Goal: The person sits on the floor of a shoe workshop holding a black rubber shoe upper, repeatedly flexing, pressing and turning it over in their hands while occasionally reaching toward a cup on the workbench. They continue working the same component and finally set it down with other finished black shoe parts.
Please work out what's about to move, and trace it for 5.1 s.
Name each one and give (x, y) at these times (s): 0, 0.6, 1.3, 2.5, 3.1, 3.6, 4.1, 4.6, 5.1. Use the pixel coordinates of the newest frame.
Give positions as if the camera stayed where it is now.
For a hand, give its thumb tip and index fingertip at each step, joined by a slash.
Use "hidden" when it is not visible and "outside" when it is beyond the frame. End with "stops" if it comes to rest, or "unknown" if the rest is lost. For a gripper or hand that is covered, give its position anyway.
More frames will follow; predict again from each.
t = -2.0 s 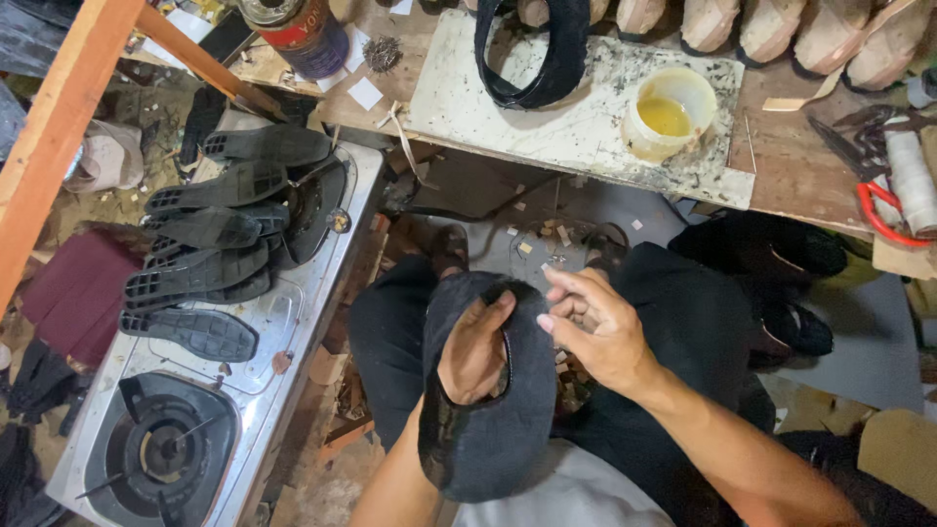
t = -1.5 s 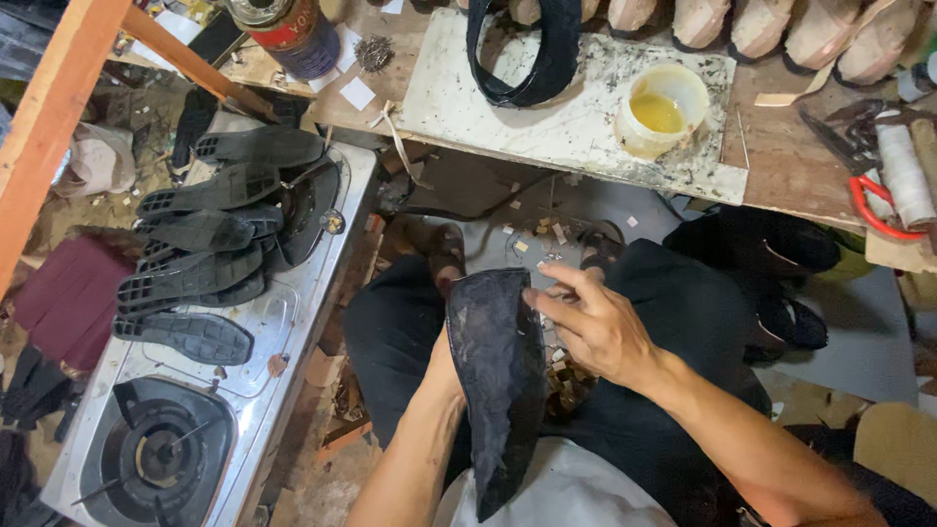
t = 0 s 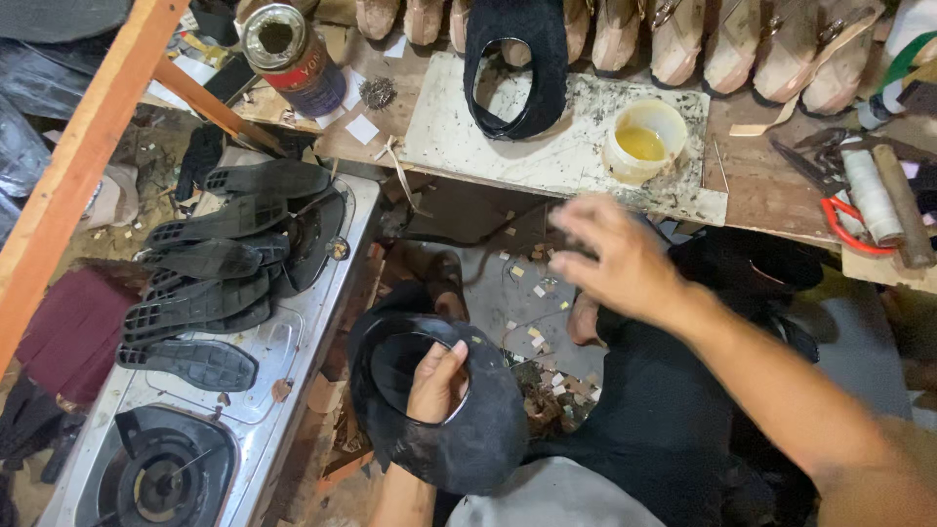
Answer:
black shoe upper: (457, 417) (445, 427) (488, 406) (491, 394) (470, 401) (478, 383) (474, 392) (482, 385) (494, 409)
left hand: (457, 354)/(467, 344) (452, 358)/(467, 360) (502, 337)/(514, 335) (489, 338)/(502, 325) (483, 361)/(498, 363) (486, 345)/(504, 346) (492, 343)/(511, 352) (484, 332)/(507, 331) (514, 368)/(524, 360)
right hand: (562, 269)/(559, 226) (628, 169)/(654, 139) (560, 347)/(526, 328) (531, 373)/(520, 321) (632, 174)/(646, 154) (558, 375)/(535, 337) (564, 372)/(538, 365) (568, 363)/(543, 351) (548, 355)/(535, 304)

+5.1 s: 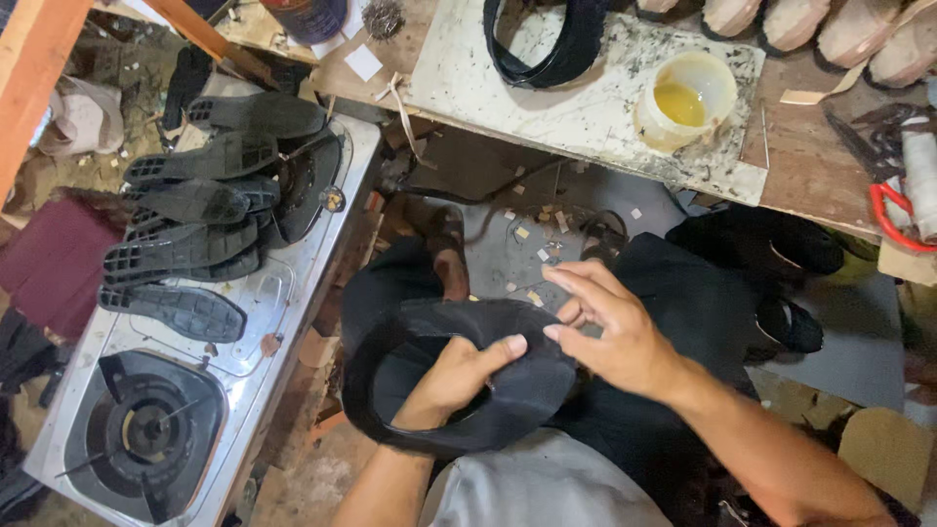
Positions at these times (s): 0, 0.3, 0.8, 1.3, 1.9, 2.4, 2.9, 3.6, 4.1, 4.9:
black shoe upper: (490, 384) (472, 385) (466, 388) (477, 389) (479, 393) (477, 383) (472, 385) (454, 349) (487, 357) (498, 371)
left hand: (515, 344)/(526, 335) (491, 333)/(503, 365) (480, 349)/(497, 359) (506, 359)/(525, 343) (509, 363)/(528, 347) (503, 338)/(518, 343) (492, 328)/(506, 344) (442, 290)/(453, 290) (489, 308)/(507, 284) (501, 329)/(523, 310)
right hand: (553, 335)/(544, 280) (625, 164)/(641, 123) (664, 140)/(690, 120) (571, 367)/(543, 339) (583, 360)/(560, 354) (582, 342)/(558, 333) (578, 338)/(556, 324) (670, 154)/(689, 126) (562, 293)/(558, 258) (568, 306)/(544, 292)

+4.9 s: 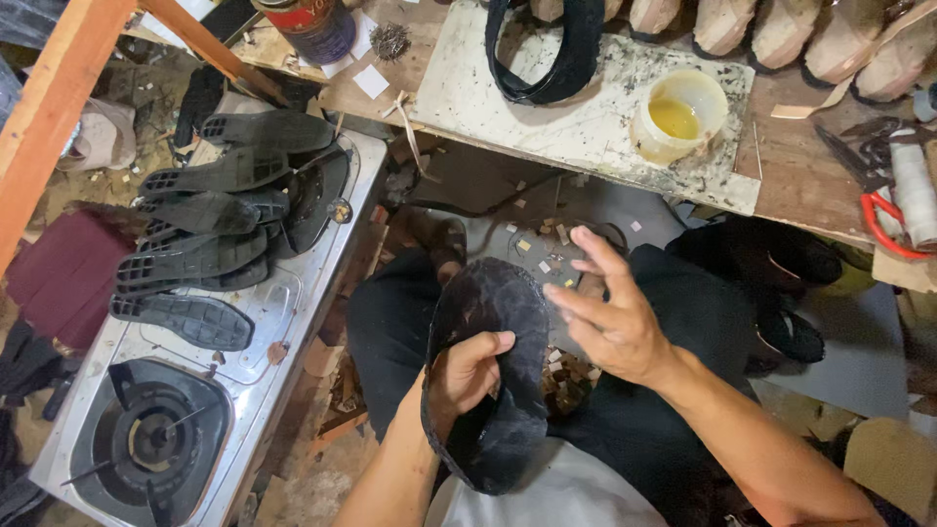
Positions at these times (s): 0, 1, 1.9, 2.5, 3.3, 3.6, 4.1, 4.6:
black shoe upper: (501, 378) (494, 362) (503, 367) (506, 377) (490, 365) (494, 367) (508, 369) (500, 358)
left hand: (503, 335)/(525, 317) (491, 321)/(497, 304) (506, 323)/(508, 333) (506, 343)/(514, 326) (486, 325)/(496, 323) (496, 327)/(504, 326) (520, 326)/(521, 326) (508, 310)/(506, 302)
right hand: (569, 312)/(545, 298) (608, 211)/(616, 172) (556, 347)/(540, 304) (568, 307)/(549, 288) (666, 173)/(677, 139) (665, 161)/(688, 134) (556, 314)/(523, 285) (566, 333)/(536, 328)

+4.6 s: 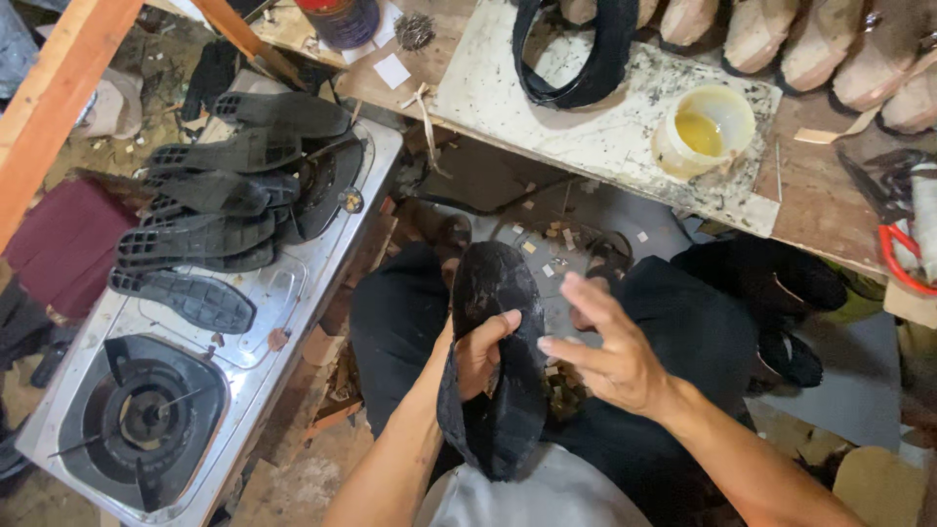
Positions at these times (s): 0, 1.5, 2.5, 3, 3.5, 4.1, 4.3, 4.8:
black shoe upper: (505, 363) (486, 353) (502, 347) (502, 338) (488, 317) (469, 370) (473, 375) (476, 318)
left hand: (516, 315)/(515, 306) (495, 326)/(493, 334) (522, 328)/(539, 317) (516, 317)/(531, 313) (498, 299)/(508, 300) (498, 318)/(503, 323) (500, 323)/(507, 314) (507, 314)/(521, 312)
right hand: (573, 343)/(544, 336) (659, 165)/(693, 117) (576, 337)/(549, 314) (580, 350)/(549, 342) (552, 361)/(547, 324) (645, 198)/(663, 158) (673, 174)/(701, 146) (600, 297)/(599, 271)

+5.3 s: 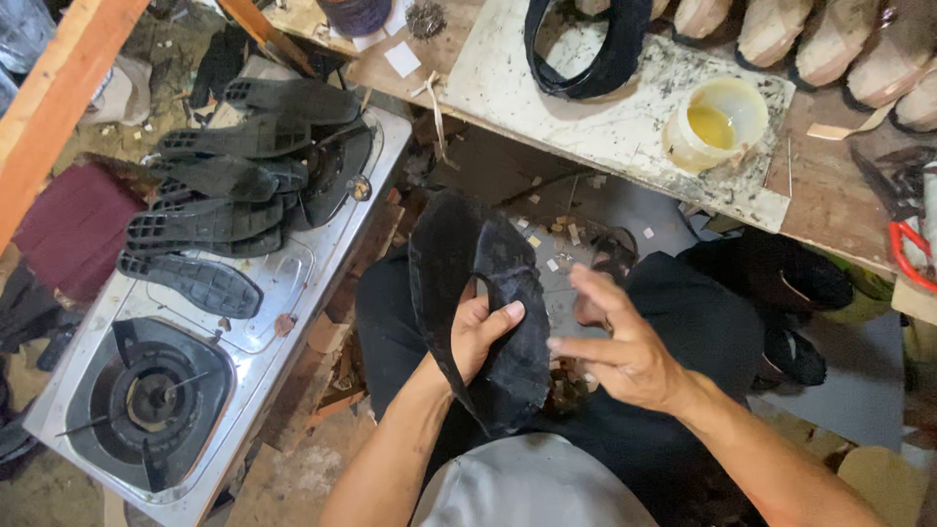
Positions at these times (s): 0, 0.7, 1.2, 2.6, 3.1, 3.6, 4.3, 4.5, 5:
black shoe upper: (483, 310) (505, 325) (513, 325) (729, 292) (788, 428) (725, 408) (786, 352) hidden hidden
left hand: (519, 306)/(536, 304) (519, 308)/(528, 289) (526, 318)/(542, 308) (536, 324)/(543, 317) (551, 323)/(554, 319) (536, 331)/(539, 327) (552, 315)/(556, 313) (548, 294)/(547, 288) (549, 141)/(536, 91)
right hand: (587, 347)/(555, 337) (568, 385)/(545, 383) (568, 356)/(544, 343) (758, 372)/(860, 347) (826, 463)/(883, 465) (803, 433)/(787, 444) (820, 386)/(799, 348) (781, 344)/(766, 298) (692, 323)/(708, 294)

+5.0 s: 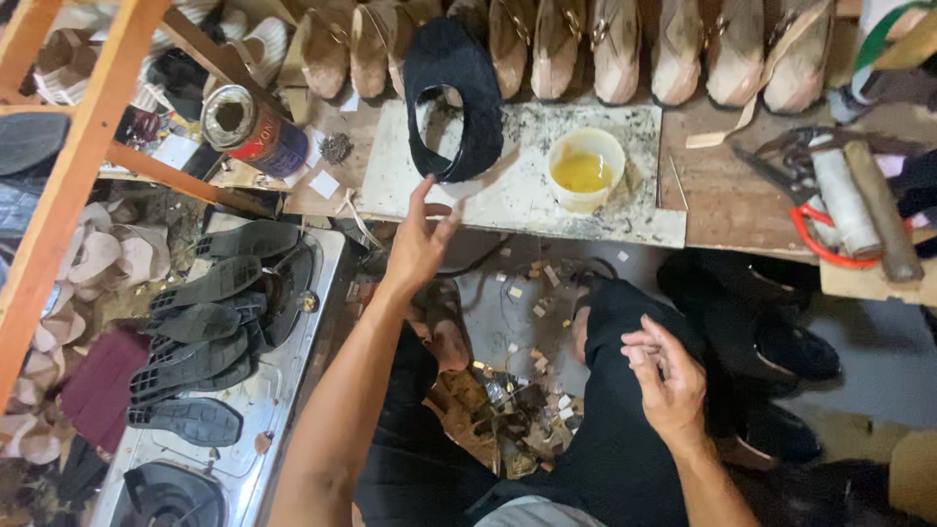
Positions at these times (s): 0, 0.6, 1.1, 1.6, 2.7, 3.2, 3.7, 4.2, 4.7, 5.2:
black shoe upper: (455, 95) (364, 208) (388, 445) (429, 453) (435, 472) (428, 475) (404, 420) (351, 482) (418, 463) (425, 458)
left hand: (452, 221)/(431, 183) (386, 255)/(386, 251) (455, 390)/(444, 393) (435, 400)/(435, 396) (450, 378)/(463, 367) (444, 367)/(453, 362) (383, 372)/(381, 347) (365, 377)/(377, 372) (422, 361)/(444, 354) (436, 372)/(452, 363)
right hand: (634, 353)/(643, 320) (616, 352)/(624, 323) (593, 229)/(608, 188) (565, 210)/(588, 165) (521, 393)/(477, 393) (517, 393)/(475, 387) (559, 257)/(556, 230) (569, 198)/(601, 177) (489, 415)/(467, 380) (502, 388)/(465, 377)

